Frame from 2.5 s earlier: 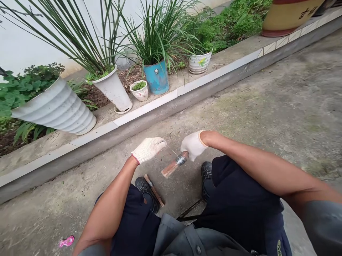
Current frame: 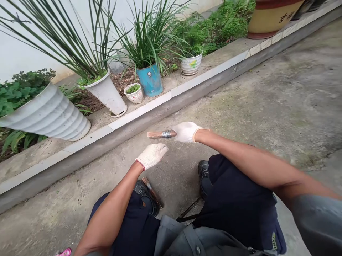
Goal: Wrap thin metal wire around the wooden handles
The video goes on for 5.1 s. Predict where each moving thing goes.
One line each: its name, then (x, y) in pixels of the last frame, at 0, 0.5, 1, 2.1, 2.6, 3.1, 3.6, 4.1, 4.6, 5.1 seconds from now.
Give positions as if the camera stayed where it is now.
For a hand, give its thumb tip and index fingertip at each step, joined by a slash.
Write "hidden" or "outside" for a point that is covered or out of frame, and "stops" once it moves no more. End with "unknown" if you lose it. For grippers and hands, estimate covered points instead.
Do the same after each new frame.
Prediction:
wooden handle with thick wire coil: (171, 134) (190, 174) (173, 164) (169, 154) (161, 149) (155, 133) (171, 139) (167, 129) (178, 154) (169, 125)
left hand: (168, 148)/(163, 156) (180, 172)/(174, 176) (168, 169)/(169, 167) (166, 158)/(161, 168) (159, 150)/(151, 164) (154, 145)/(149, 155) (162, 149)/(159, 156) (166, 145)/(166, 150) (164, 148)/(163, 152) (168, 152)/(167, 159)
right hand: (176, 139)/(177, 137) (198, 173)/(197, 171) (181, 177)/(182, 169) (172, 169)/(173, 165) (166, 166)/(167, 161) (159, 147)/(165, 145) (180, 140)/(177, 139) (172, 138)/(176, 136) (189, 152)/(186, 152) (174, 132)/(177, 130)

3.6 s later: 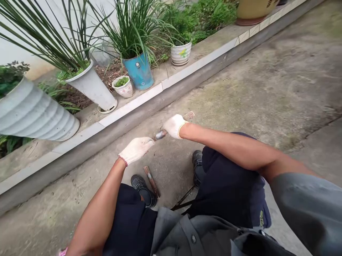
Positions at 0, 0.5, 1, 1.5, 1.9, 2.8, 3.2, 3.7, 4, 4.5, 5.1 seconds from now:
wooden handle with thick wire coil: (165, 132) (159, 122) (172, 146) (162, 118) (175, 147) (176, 152) (162, 123) (174, 150) (162, 130) (172, 145) (164, 121)
left hand: (155, 142)/(152, 149) (158, 138)/(160, 143) (157, 141)/(157, 146) (161, 144)/(161, 151) (158, 145)/(157, 150) (156, 142)/(157, 147) (162, 145)/(162, 151) (156, 143)/(157, 148) (161, 145)/(160, 151) (155, 143)/(156, 148) (162, 148)/(160, 155)
right hand: (173, 132)/(171, 132) (165, 131)/(169, 129) (183, 143)/(179, 144) (167, 124)/(170, 122) (186, 145)/(182, 144) (182, 149)/(182, 145) (169, 131)/(171, 126) (184, 151)/(182, 147) (169, 140)/(172, 136) (184, 143)/(182, 143) (171, 127)/(172, 124)

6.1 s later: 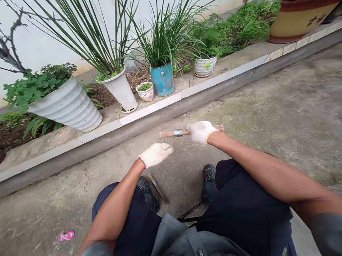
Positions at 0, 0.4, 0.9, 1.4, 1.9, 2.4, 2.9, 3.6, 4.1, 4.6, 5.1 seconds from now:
wooden handle with thick wire coil: (183, 132) (187, 159) (184, 133) (182, 148) (184, 137) (182, 146) (187, 133) (180, 128) (188, 158) (180, 124) (189, 164)
right hand: (193, 137)/(191, 135) (197, 163)/(197, 158) (192, 138)/(191, 136) (189, 155)/(191, 151) (194, 141)/(191, 139) (191, 155)/(194, 152) (196, 138)/(194, 137) (184, 138)/(189, 136) (201, 156)/(198, 156) (184, 134)/(189, 133) (202, 162)/(199, 160)

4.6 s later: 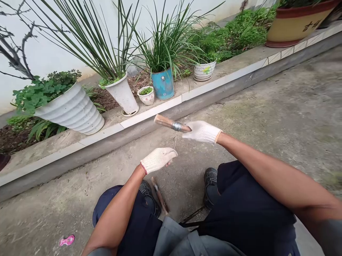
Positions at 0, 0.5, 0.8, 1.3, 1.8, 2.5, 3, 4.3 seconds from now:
wooden handle with thick wire coil: (181, 127) (189, 167) (180, 137) (190, 160) (180, 134) (187, 165) (175, 121) (185, 151)
left hand: (177, 154)/(177, 160) (171, 152)/(172, 156) (176, 154)/(174, 161) (171, 151)/(172, 156) (176, 154)/(175, 160) (172, 151)/(171, 158) (171, 143)/(170, 148) (170, 147)/(169, 154)
right hand: (184, 137)/(189, 135) (202, 165)/(200, 163) (186, 148)/(190, 145) (202, 156)/(199, 155) (184, 143)/(188, 140) (198, 169)/(198, 163) (180, 129)/(183, 127) (198, 150)/(194, 150)

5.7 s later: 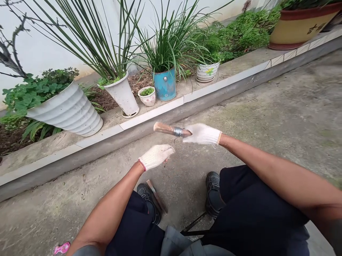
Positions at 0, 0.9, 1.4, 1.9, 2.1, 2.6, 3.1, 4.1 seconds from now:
wooden handle with thick wire coil: (181, 132) (182, 149) (190, 135) (183, 151) (185, 123) (189, 158) (182, 140) (179, 139)
right hand: (184, 141)/(189, 139) (188, 156)/(191, 152) (198, 140)/(197, 139) (188, 158)/(190, 154) (185, 133)/(189, 134) (201, 158)/(197, 157) (186, 149)/(189, 146) (183, 149)/(187, 146)

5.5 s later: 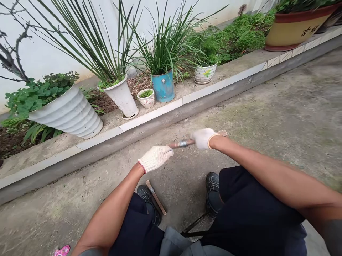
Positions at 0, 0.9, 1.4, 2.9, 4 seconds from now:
wooden handle with thick wire coil: (189, 142) (187, 131) (185, 163) (187, 124) (187, 128)
right hand: (198, 147)/(196, 146) (194, 137)/(194, 136) (194, 167)/(194, 162) (190, 132)/(193, 131) (193, 136)/(194, 134)

